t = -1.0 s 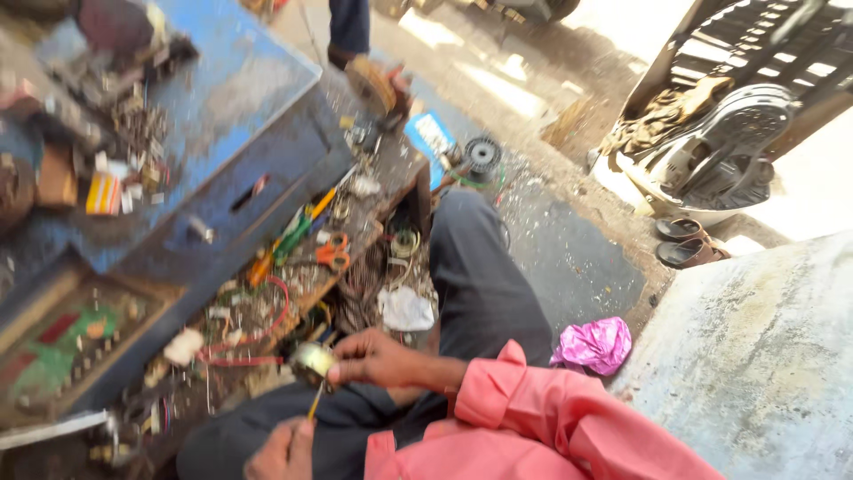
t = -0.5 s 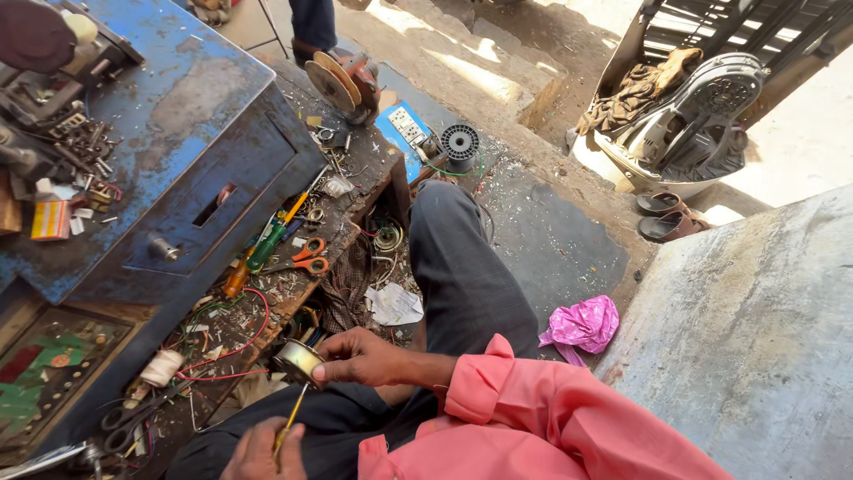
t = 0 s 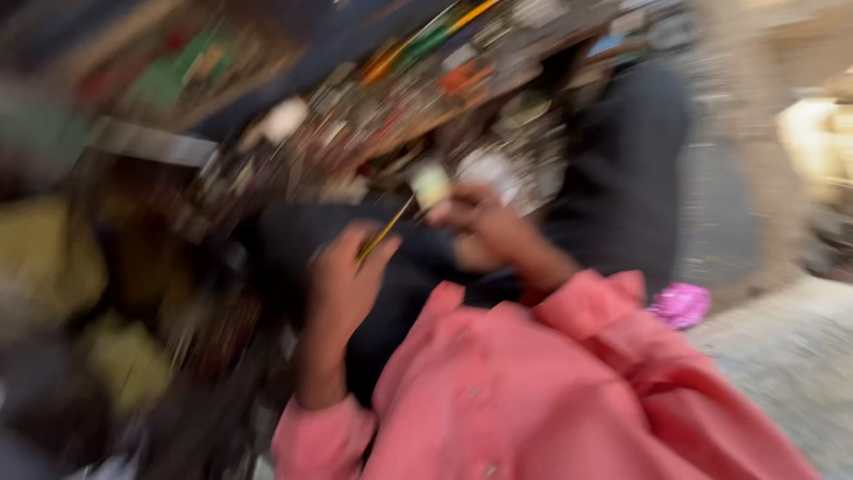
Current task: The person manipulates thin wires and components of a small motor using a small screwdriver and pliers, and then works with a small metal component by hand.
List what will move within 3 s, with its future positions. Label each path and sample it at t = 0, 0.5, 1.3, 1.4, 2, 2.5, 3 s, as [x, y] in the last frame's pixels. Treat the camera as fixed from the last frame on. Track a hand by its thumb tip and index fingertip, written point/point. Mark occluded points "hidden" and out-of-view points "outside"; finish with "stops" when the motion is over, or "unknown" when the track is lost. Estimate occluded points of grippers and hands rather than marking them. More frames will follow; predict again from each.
small round metal motor: [431, 187] [410, 222] [425, 206] [425, 203] [417, 201] [416, 205] [424, 198]
small yellow screwdriver: [381, 235] [391, 234] [414, 228] [412, 224] [406, 232] [407, 233] [404, 223]
left hand: [389, 245]/[376, 240] [438, 246]/[376, 185] [416, 218]/[410, 207] [417, 214]/[409, 209] [410, 214]/[400, 207] [410, 217]/[402, 212] [419, 208]/[405, 204]
right hand: [443, 216]/[434, 210] [441, 215]/[429, 210] [436, 233]/[424, 202] [438, 230]/[426, 200] [434, 232]/[420, 200] [434, 235]/[420, 202] [441, 229]/[432, 207]

